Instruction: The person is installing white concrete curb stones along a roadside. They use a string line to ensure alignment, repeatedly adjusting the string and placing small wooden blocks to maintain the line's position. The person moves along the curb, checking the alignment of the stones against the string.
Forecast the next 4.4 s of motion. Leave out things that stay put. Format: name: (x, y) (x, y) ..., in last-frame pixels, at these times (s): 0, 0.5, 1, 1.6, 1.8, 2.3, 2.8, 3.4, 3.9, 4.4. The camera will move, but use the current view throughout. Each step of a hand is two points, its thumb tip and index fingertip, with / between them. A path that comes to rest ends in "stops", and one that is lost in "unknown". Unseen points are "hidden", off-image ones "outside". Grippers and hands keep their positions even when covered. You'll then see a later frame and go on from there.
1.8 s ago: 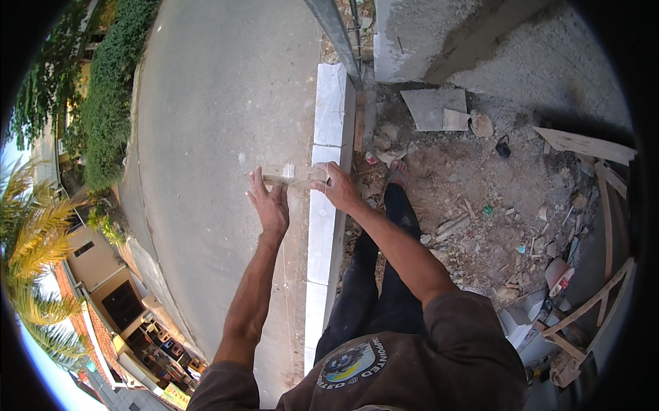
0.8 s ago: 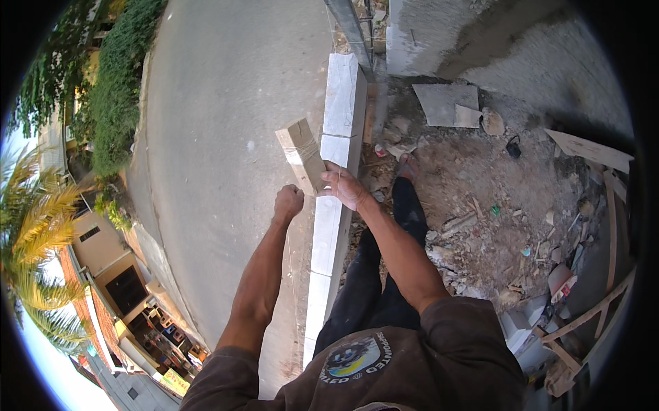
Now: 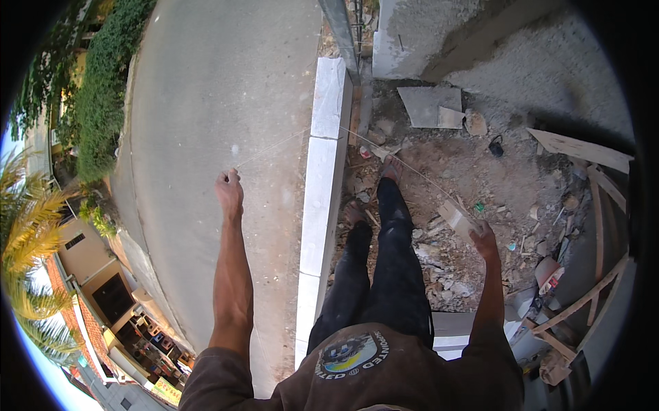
small wooden block wound with string: (458, 219) (491, 350) (506, 304) (491, 212) stops
thin white string line: (348, 130) (339, 137) (287, 136) (274, 157) (284, 152) (341, 124) (353, 139) (358, 38) outside (337, 88)
left hand: (234, 169)/(238, 178) (220, 168)/(225, 176) (209, 168)/(215, 176) (239, 169)/(243, 179) (255, 169)/(260, 178) (274, 172)/(274, 180) (317, 137)/(316, 147) (302, 132)/(303, 141) stops
right hand: (470, 233)/(474, 223) (493, 343)/(492, 349) (508, 314)/(515, 317) (385, 151)/(383, 139) (336, 109)/(338, 92) (406, 76)/(397, 78) (367, 104)/(361, 99) outside outside (365, 58)/(367, 50)

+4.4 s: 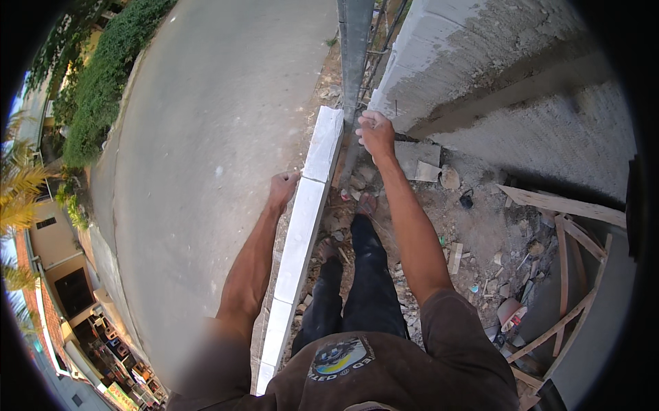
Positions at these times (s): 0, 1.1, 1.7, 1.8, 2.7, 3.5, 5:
small wooden block wound with string: (455, 258) (455, 258) (455, 258) (455, 258) (455, 258) (455, 258) (283, 192)
thin white string line: (335, 139) (317, 179) (334, 187) (352, 188) (375, 220) (256, 167) (317, 184)
left hand: (299, 173)/(297, 183) (310, 178)/(307, 186) (325, 185)/(319, 195) (316, 184)/(310, 193) (294, 177)/(281, 186) (209, 151)/(205, 158) (266, 154)/(265, 161)
right hand: (364, 117)/(367, 109) (324, 168)/(320, 161) (352, 182)/(347, 188) (393, 182)/(387, 189) (488, 259)/(487, 254) (433, 268)/(441, 261) (324, 193)/(330, 179)

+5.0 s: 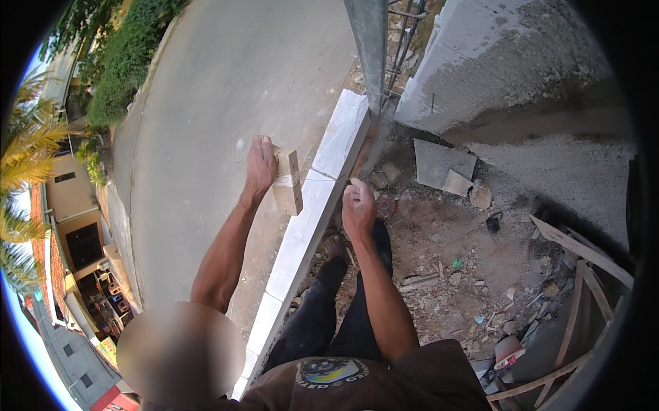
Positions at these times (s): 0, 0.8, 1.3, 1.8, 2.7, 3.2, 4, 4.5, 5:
small wooden block wound with string: (287, 182) hidden hidden hidden (481, 264) stops
thin white string line: (324, 181) outside (325, 315) (310, 331) (284, 282) (316, 317) (327, 184) (345, 154) (373, 93)
left hand: (268, 137)/(267, 145) (120, 99)/(133, 109) (60, 97)/(72, 93) (28, 124)/(36, 126) (31, 131)/(52, 122) (27, 119)/(38, 117) (218, 159)/(213, 176) (325, 152)/(311, 166) (349, 61)/(347, 76)

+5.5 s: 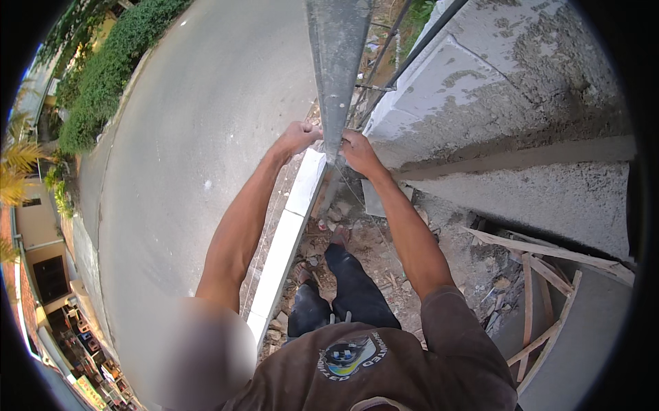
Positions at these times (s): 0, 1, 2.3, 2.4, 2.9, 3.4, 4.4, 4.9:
thin white string line: (345, 177) (346, 179) (343, 177) (346, 177) (344, 187) (342, 189) (350, 204) (344, 186)
left hand: (323, 134)/(317, 142) (317, 136)/(318, 134) (340, 133)/(333, 139) (336, 132)/(331, 139) (347, 132)/(338, 138) (340, 131)/(333, 136) (340, 132)/(329, 138) (335, 132)/(335, 135)
right hand: (343, 142)/(330, 133) (338, 140)/(327, 132) (350, 133)/(348, 135) (349, 134)/(346, 134) (356, 133)/(352, 131) (355, 131)/(352, 128) (350, 132)/(347, 129) (358, 138)/(357, 140)

